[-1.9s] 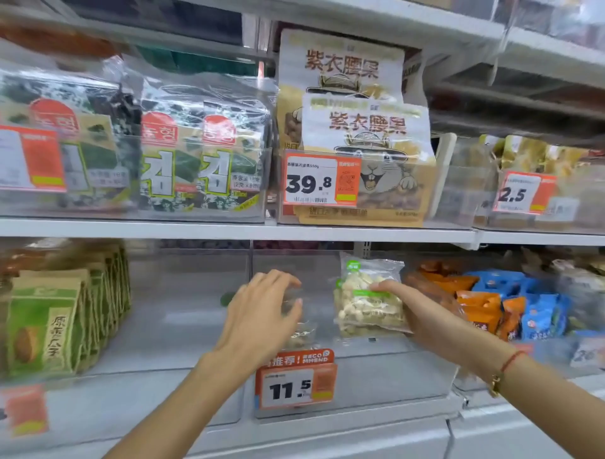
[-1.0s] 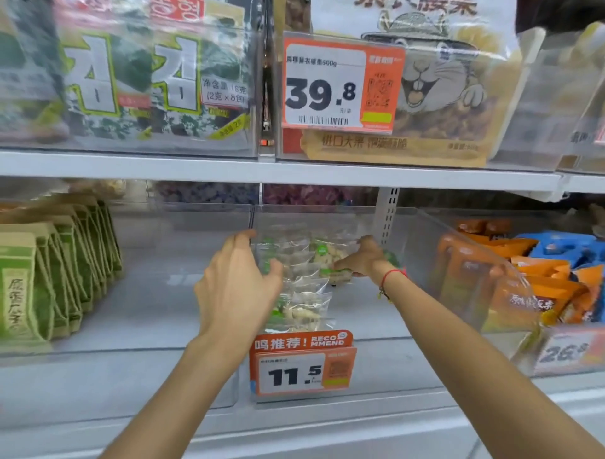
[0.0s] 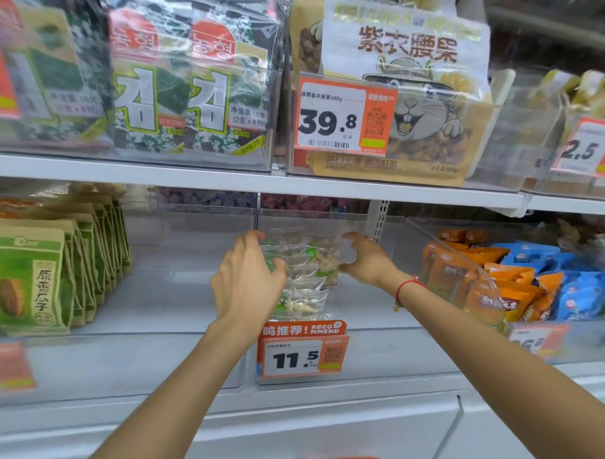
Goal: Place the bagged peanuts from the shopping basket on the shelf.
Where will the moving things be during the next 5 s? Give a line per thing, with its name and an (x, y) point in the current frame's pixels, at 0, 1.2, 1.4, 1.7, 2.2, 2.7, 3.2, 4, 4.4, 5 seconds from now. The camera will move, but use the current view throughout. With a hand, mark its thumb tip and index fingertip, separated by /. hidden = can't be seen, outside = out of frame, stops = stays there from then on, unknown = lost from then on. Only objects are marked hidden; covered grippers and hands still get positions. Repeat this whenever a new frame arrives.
clear bag of peanuts: hidden outside outside outside outside outside outside outside outside (424, 351)
left hand: (274, 253)/(259, 230) outside outside outside outside outside outside outside outside (430, 375)/(406, 289)
right hand: (337, 267)/(341, 236) outside outside outside outside outside outside outside outside (421, 366)/(415, 295)

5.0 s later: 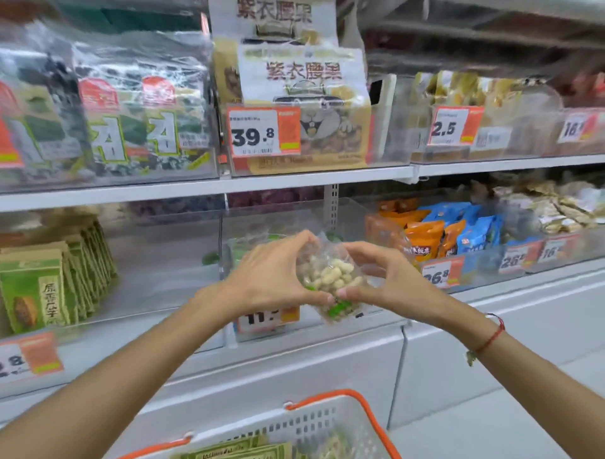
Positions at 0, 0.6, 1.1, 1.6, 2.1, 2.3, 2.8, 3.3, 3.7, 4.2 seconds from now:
clear bag of peanuts: (330, 277) (325, 239) (298, 257) (293, 256) (293, 256) (293, 257) (290, 254) (290, 254) (290, 254) hidden
left hand: (338, 293)/(323, 244) (327, 256)/(316, 219) (293, 255)/(290, 231) (291, 260)/(287, 229) (285, 257)/(288, 231) (288, 256)/(287, 233) (292, 240)/(295, 224) (264, 386)/(265, 371) outside outside
right hand: (335, 290)/(330, 247) (321, 253)/(320, 219) (299, 264)/(299, 237) (297, 265)/(291, 228) (291, 262)/(303, 233) (303, 266)/(303, 238) (318, 253)/(317, 238) (307, 387)/(299, 372) outside outside

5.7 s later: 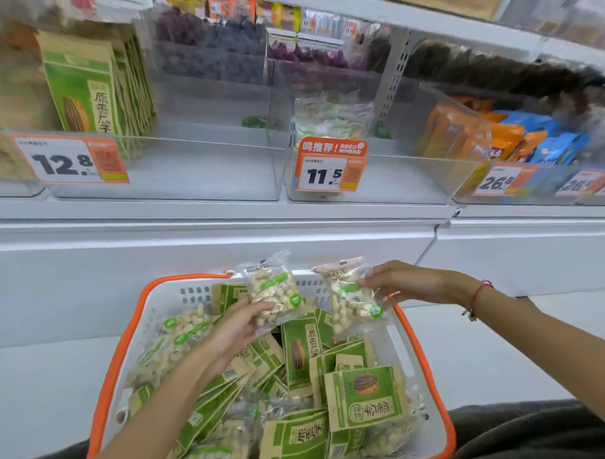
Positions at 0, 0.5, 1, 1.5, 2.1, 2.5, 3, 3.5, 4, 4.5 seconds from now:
clear bag of peanuts: (273, 291) (283, 298) (302, 327) (298, 299) (292, 283) (344, 224) hidden hidden hidden hidden
clear bag of peanuts: (351, 296) (342, 280) (333, 336) (323, 297) (350, 281) (370, 237) (415, 129) (385, 124) (363, 146) (362, 143)
left hand: (278, 306)/(273, 293) (280, 289)/(286, 284) (298, 295)/(297, 298) (314, 302)/(281, 279) (314, 263)/(307, 268) (358, 221)/(340, 222) (407, 147)/(402, 114) (384, 127)/(370, 95) (360, 147)/(357, 115) (358, 146)/(356, 115)
right hand: (356, 283)/(363, 294) (362, 284)/(353, 270) (329, 319)/(324, 292) (328, 295)/(331, 274) (348, 286)/(343, 248) (368, 230)/(385, 162) (423, 136)/(413, 123) (386, 132)/(392, 120) (370, 153)/(372, 124) (370, 149)/(374, 111)

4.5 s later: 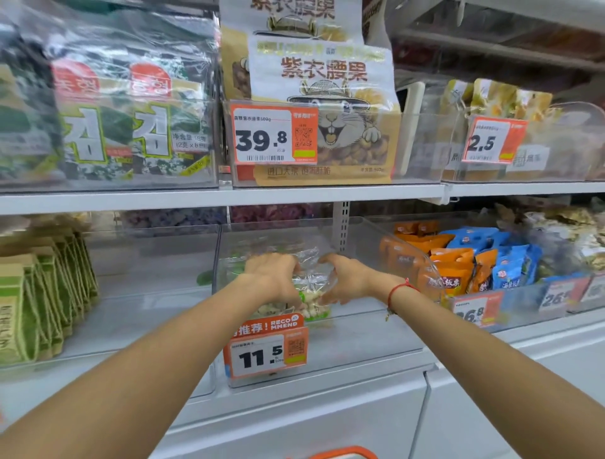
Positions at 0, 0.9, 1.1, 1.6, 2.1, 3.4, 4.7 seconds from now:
clear bag of peanuts: (311, 293) (309, 306) (309, 306) hidden hidden hidden hidden
left hand: (303, 301)/(299, 266) outside outside outside outside outside outside
right hand: (319, 300)/(318, 258) outside outside outside outside outside outside

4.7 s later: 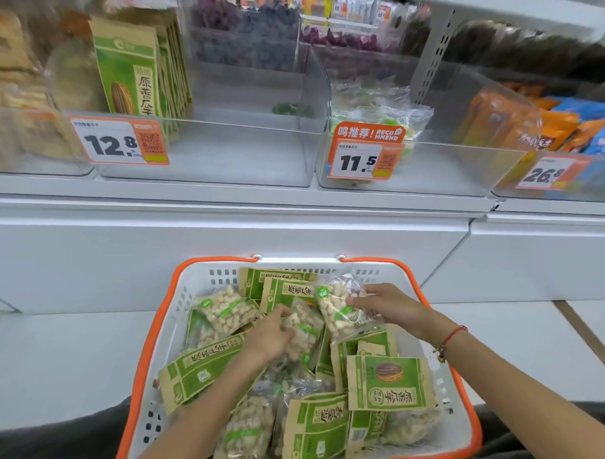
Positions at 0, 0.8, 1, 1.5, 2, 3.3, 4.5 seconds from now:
clear bag of peanuts: (342, 305) (362, 218) (376, 218) (494, 91) (457, 87) (411, 152) (413, 162)
clear bag of peanuts: (301, 331) (338, 202) (352, 198) (471, 77) hidden hidden hidden
left hand: (297, 327)/(294, 309) (323, 193)/(332, 194) (340, 159)/(359, 180) (492, 113)/(472, 81) (448, 107)/(437, 68) (403, 134)/(401, 129) (261, 347)/(268, 316)
right hand: (342, 300)/(354, 297) (375, 207)/(368, 213) (387, 205)/(389, 205) (510, 94)/(515, 60) (465, 97)/(483, 52) (422, 135)/(416, 132) (345, 346)/(337, 321)

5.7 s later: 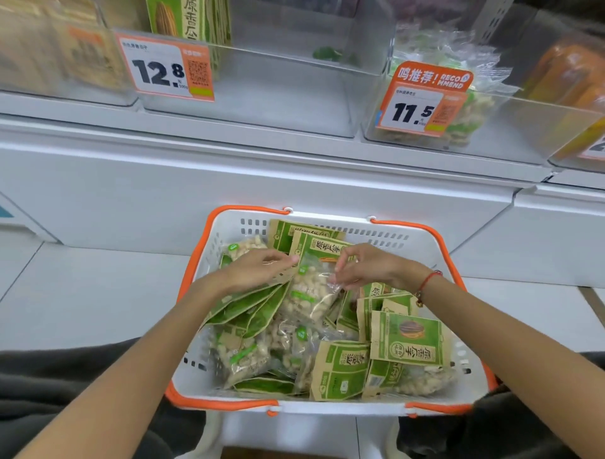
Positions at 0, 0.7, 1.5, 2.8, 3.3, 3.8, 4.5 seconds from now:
clear bag of peanuts: (309, 292) (302, 335) (342, 210) outside (550, 32) (484, 54) (475, 61)
clear bag of peanuts: (241, 252) (268, 255) (301, 234) (577, 28) hidden hidden hidden
left hand: (299, 261)/(295, 258) (271, 243)/(256, 241) (294, 224)/(295, 225) outside (487, 28)/(488, 16) (469, 35)/(464, 33) (458, 19)/(459, 20)
right hand: (329, 282)/(336, 275) (312, 337)/(304, 339) (361, 229)/(360, 227) (582, 79)/outside (527, 64)/(554, 26) (472, 79)/(484, 48) (475, 56)/(489, 30)

